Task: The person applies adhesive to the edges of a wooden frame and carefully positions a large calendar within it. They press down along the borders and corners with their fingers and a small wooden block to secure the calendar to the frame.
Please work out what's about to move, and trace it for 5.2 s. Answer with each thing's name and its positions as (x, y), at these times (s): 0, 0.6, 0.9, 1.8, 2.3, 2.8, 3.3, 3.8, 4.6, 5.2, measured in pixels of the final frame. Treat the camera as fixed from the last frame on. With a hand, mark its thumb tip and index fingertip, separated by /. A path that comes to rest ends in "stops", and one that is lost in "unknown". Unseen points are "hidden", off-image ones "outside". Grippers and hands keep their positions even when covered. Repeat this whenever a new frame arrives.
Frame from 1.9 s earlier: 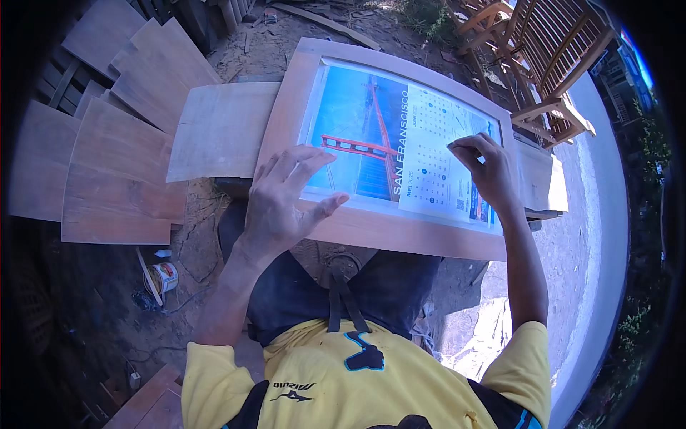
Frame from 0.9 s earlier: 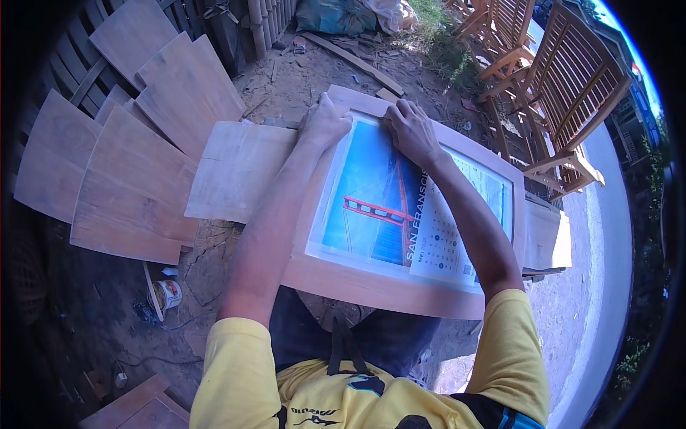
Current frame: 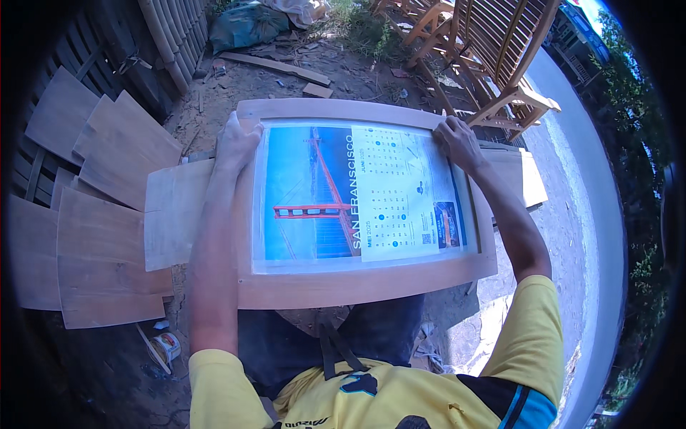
folded grey sandpaper: hidden hidden hidden (292, 121) (429, 135) hidden hidden hidden hidden hidden
right hand: (433, 135)/(434, 128) (442, 134)/(438, 127) (435, 128)/(436, 126) (294, 122)/(290, 115) (429, 134)/(425, 126) (457, 138)/(458, 137) (452, 136)/(455, 137) (455, 131)/(455, 130) (395, 120)/(396, 118) (357, 120)/(352, 113)

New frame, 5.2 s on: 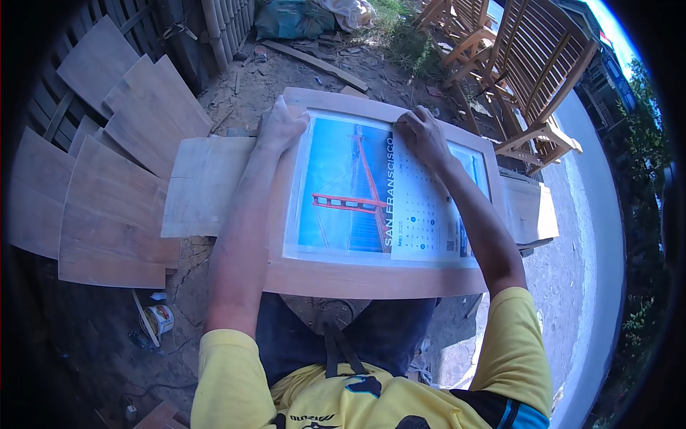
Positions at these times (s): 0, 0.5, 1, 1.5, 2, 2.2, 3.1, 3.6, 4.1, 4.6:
folded grey sandpaper: hidden (342, 115) (447, 151) (463, 175) (477, 198) (483, 207) (499, 274) (305, 186) (287, 173) (302, 240)
left hand: (307, 115)/(278, 98) (305, 113)/(280, 99) (305, 112)/(283, 97) (307, 110)/(292, 99) (312, 109)/(297, 97) (293, 110)/(281, 99) (294, 107)/(277, 98) (279, 110)/(276, 115) (269, 114)/(266, 119) (274, 110)/(272, 114)
right hand: (401, 128)/(397, 121) (345, 121)/(338, 112) (451, 145)/(448, 139) (491, 162)/(495, 163) (491, 153)/(495, 155) (487, 202)/(491, 205) (495, 257)/(496, 258) (305, 168)/(314, 171) (292, 146)/(299, 145) (299, 198)/(301, 198)

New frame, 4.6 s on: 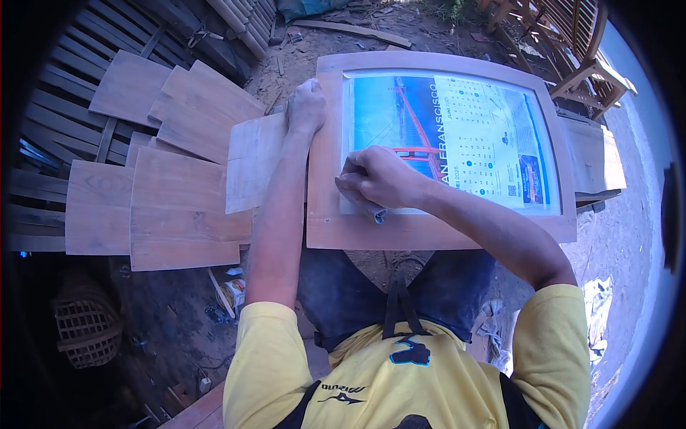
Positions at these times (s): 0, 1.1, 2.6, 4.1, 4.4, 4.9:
folded grey sandpaper: (361, 198) (364, 173) (359, 152) (356, 210) (350, 210) (350, 176)
left hand: (317, 80)/(317, 84) (321, 79)/(321, 82) (321, 77)/(322, 85) (332, 76)/(322, 80) (337, 76)/(323, 81) (330, 77)/(319, 82)
right hand: (353, 158)/(356, 158) (356, 154)/(363, 158) (368, 159)/(367, 147) (365, 205)/(363, 201) (362, 205)/(360, 204) (360, 182)/(358, 180)

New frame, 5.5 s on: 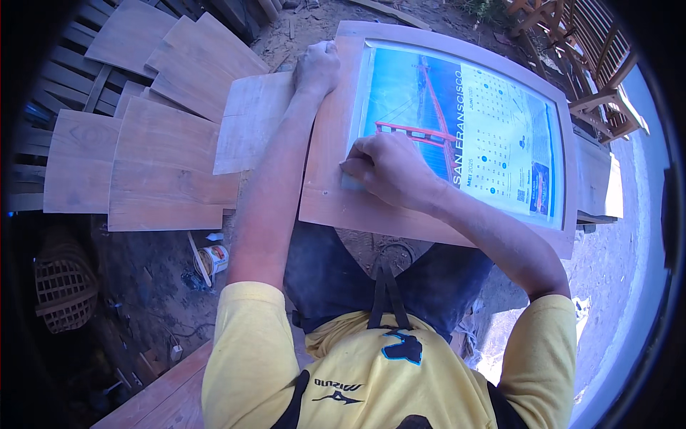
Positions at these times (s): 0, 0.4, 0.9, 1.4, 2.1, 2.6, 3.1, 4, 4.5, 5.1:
folded grey sandpaper: (347, 169) (380, 58) (371, 215) (422, 197) (483, 209) (557, 199) (556, 113) (516, 216) (419, 166) (392, 222)
left hand: (332, 44)/(332, 49) (336, 46)/(335, 51) (336, 43)/(329, 50) (370, 60)/(342, 56) (352, 54)/(329, 49) (356, 52)/(335, 45) (366, 55)/(344, 49) (358, 54)/(339, 49) (362, 51)/(339, 39) (401, 249)/(394, 231)
right hand: (358, 148)/(362, 144) (376, 37)/(382, 42) (358, 185)/(357, 184) (433, 194)/(431, 192) (491, 208)/(487, 204) (562, 191)/(564, 192) (561, 111)/(561, 108) (521, 216)/(518, 211) (411, 157)/(401, 157) (397, 242)/(400, 213)

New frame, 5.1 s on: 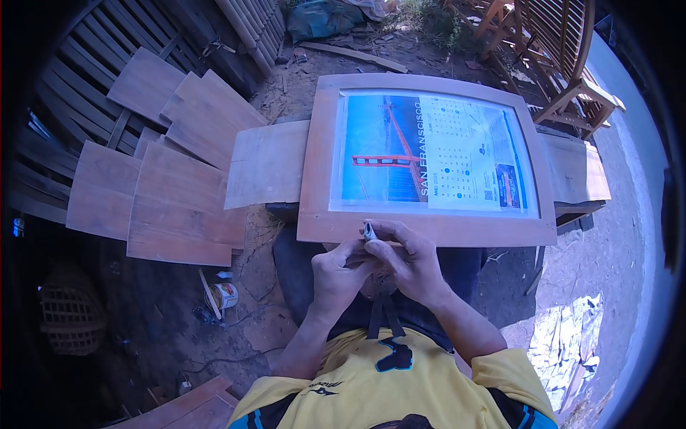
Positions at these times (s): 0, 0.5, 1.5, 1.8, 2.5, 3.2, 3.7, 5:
folded grey sandpaper: (369, 233) (386, 244) (303, 147) (314, 100) (309, 135) (306, 140) (307, 96) (503, 96)
left hand: (380, 256)/(373, 243) (365, 242)/(356, 238) (322, 159)/(327, 137) (330, 114)/(330, 98) (325, 151)/(327, 131) (321, 154)/(328, 133) (328, 104)/(329, 90) (520, 119)/(514, 103)
right hand: (372, 247)/(373, 224) (390, 238)/(381, 220) (444, 217)/(460, 185) (445, 214)/(459, 183) (449, 213)/(462, 182) (452, 212)/(463, 182) (448, 213)/(461, 181) (442, 217)/(458, 185)

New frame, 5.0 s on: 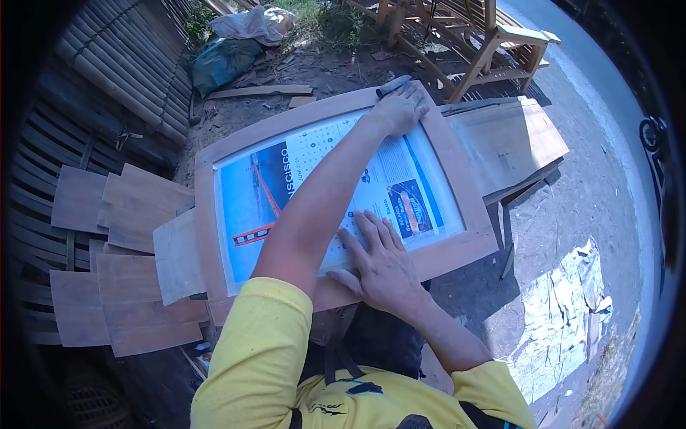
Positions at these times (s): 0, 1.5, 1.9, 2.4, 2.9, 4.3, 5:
folded grey sandpaper: (393, 86) (332, 286) (282, 297) (393, 247) (338, 252) (304, 263) (340, 262)
left hand: (420, 105)/(412, 88) (375, 317)/(368, 280) (337, 321)/(306, 288) (428, 291)/(409, 249) (354, 282)/(362, 260) (250, 321)/(221, 299) (262, 315)/(234, 298)
right hand: (334, 272)/(345, 228) (490, 232)/(494, 216) (495, 229)/(500, 215) (492, 226)/(496, 211) (497, 228)/(499, 211) (307, 260)/(304, 249) (340, 258)/(340, 256)

